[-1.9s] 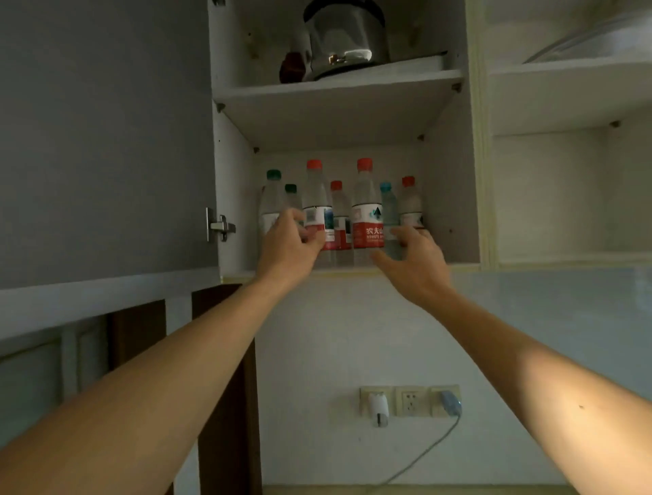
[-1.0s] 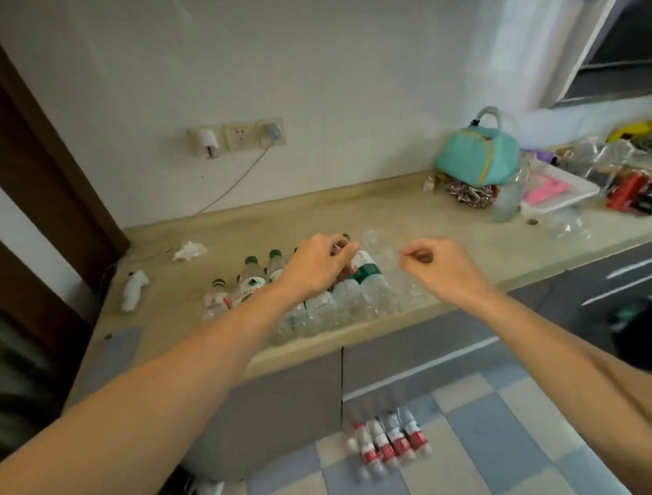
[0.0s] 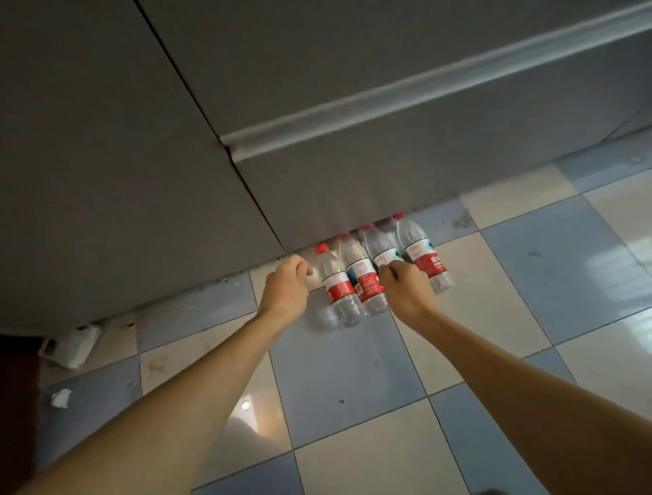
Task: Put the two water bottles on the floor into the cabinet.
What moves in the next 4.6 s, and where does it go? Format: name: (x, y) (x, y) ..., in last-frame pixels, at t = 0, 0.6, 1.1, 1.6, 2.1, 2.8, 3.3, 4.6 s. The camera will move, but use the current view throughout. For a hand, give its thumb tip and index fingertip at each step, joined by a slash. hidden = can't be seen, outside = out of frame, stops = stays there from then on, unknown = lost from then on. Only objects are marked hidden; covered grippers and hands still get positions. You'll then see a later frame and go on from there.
red-capped water bottle: (338, 285) (336, 285) (320, 324) (311, 312) (303, 297) (306, 292) (258, 285) hidden
red-capped water bottle: (363, 275) (359, 274) (348, 321) (345, 314) (352, 301) (356, 305) (351, 282) hidden
left hand: (297, 265)/(309, 277) (348, 288)/(322, 271) (331, 325)/(312, 298) (328, 303)/(316, 274) (318, 310)/(302, 279) (322, 303)/(305, 281) (297, 304)/(264, 273) unknown
right hand: (386, 268)/(383, 287) (357, 298)/(371, 274) (339, 340)/(366, 316) (332, 300)/(358, 277) (336, 310)/(364, 284) (339, 323)/(354, 295) (323, 324)/(340, 286) unknown

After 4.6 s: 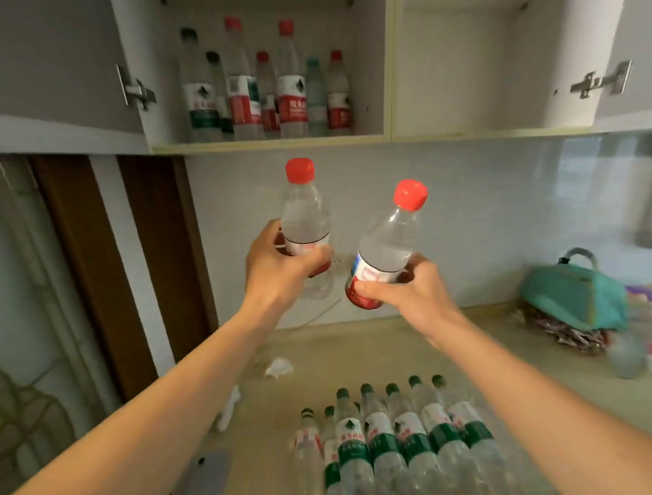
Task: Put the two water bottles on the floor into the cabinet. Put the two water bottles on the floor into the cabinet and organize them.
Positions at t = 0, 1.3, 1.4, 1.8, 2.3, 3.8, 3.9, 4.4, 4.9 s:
red-capped water bottle: (307, 229) (284, 82) (286, 82) (284, 81) (281, 68) hidden hidden hidden hidden
red-capped water bottle: (385, 248) (329, 76) (329, 77) (331, 74) (323, 63) hidden hidden hidden hidden
left hand: (330, 248)/(308, 229) (298, 93)/(278, 81) (299, 96)/(278, 82) (297, 111)/(281, 97) (314, 148)/(303, 143) outside outside outside outside
right hand: (358, 289)/(376, 263) (314, 109)/(322, 97) (314, 111)/(321, 97) (318, 106)/(332, 84) (368, 170)/(368, 163) outside outside outside outside

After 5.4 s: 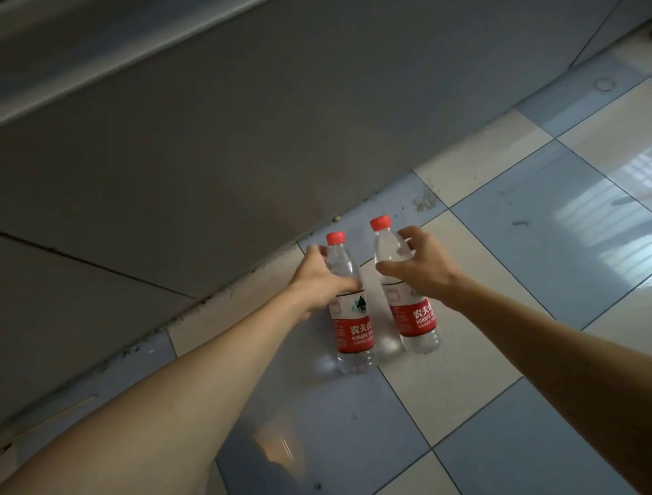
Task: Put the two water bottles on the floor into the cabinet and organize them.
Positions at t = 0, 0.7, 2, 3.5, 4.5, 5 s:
red-capped water bottle: (348, 303) (328, 286) hidden hidden hidden hidden
red-capped water bottle: (404, 286) (406, 260) hidden hidden hidden hidden
left hand: (364, 283)/(333, 253) (351, 303)/(321, 258) unknown
right hand: (377, 265)/(392, 236) (391, 282)/(408, 227) unknown

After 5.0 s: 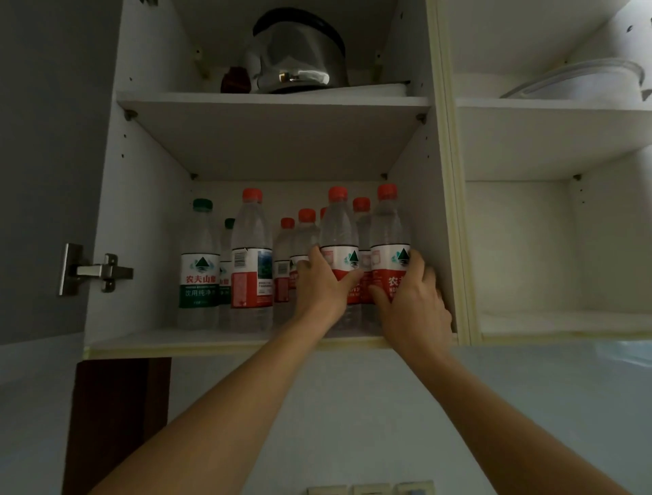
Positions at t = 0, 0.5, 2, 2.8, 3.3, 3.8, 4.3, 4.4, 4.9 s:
red-capped water bottle: (252, 261) (252, 261) (239, 265) (220, 266) (213, 266) (212, 266) (208, 262) stops
green-capped water bottle: (200, 265) (200, 265) (188, 266) (177, 267) (175, 268) (173, 268) (171, 260) stops
left hand: (364, 265)/(323, 245) (349, 271)/(319, 243) (204, 281)/(201, 217) (188, 282)/(190, 219) (187, 284)/(189, 209) (183, 287)/(194, 214) (205, 241)/(199, 193) (231, 226)/(217, 179) (324, 254)/(297, 227)
right hand: (373, 283)/(413, 250) (374, 291)/(413, 253) (229, 293)/(237, 275) (215, 295)/(217, 282) (213, 302)/(215, 281) (208, 305)/(214, 283) (225, 279)/(231, 254) (247, 258)/(248, 233) (322, 275)/(342, 216)

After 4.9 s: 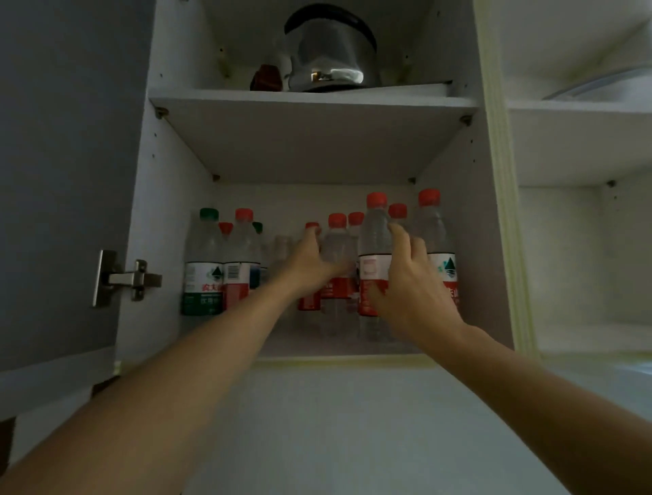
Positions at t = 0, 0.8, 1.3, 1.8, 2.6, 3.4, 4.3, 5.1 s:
red-capped water bottle: (337, 276) (296, 273) (289, 274) (281, 277) (277, 277) (281, 266) stops
red-capped water bottle: (399, 227) (399, 227) (399, 227) (399, 227) (399, 227) (399, 227) (399, 227) (402, 271)
red-capped water bottle: (376, 267) (347, 268) (322, 272) (320, 271) (313, 272) stops
red-capped water bottle: (356, 250) (356, 250) (356, 250) (356, 250) (356, 250) (363, 270) (371, 273) (360, 272)
left hand: (362, 262)/(330, 233) (318, 292)/(275, 219) (306, 298)/(300, 218) (295, 297)/(292, 231) (292, 273)/(290, 232) (374, 248)/(367, 206) (375, 247)/(359, 195) (373, 270)/(368, 218)
right hand: (364, 285)/(387, 222) (338, 298)/(354, 265) (312, 299)/(325, 272) (313, 300)/(324, 272) (303, 298)/(315, 276) (404, 295)/(437, 222) (423, 298)/(442, 232) (391, 252)/(386, 190)

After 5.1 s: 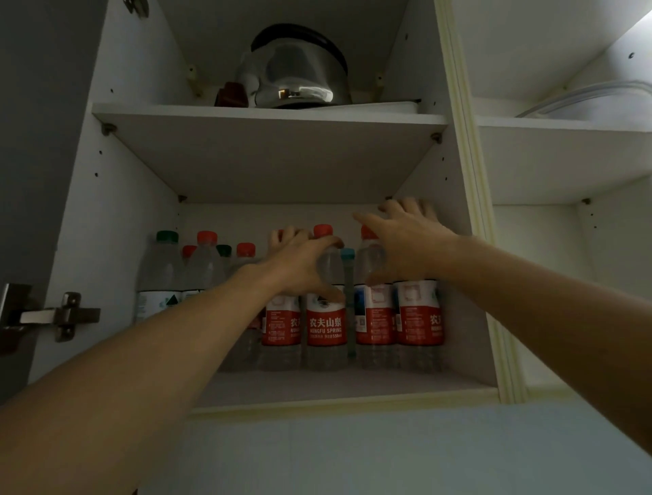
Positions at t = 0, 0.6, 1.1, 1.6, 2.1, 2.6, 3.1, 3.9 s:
red-capped water bottle: (374, 298) (374, 301) (361, 295) (372, 301) (360, 300) (358, 299) (361, 295) (361, 295)
red-capped water bottle: (419, 296) (418, 297) (418, 297) (418, 297) (418, 297) (418, 297) (417, 297) (402, 295)
left hand: (346, 296)/(340, 239) (340, 284)/(332, 236) (337, 303)/(320, 242) (339, 329)/(330, 256) (333, 331)/(327, 254) (334, 327)/(326, 254) (367, 337)/(364, 266) (371, 334)/(362, 256)
right hand: (363, 276)/(357, 210) (356, 235)/(370, 235) (343, 234)/(354, 237) (360, 236)/(370, 239) (348, 235)/(355, 239) (348, 238)/(352, 240) (408, 317)/(375, 243) (401, 316)/(372, 239)

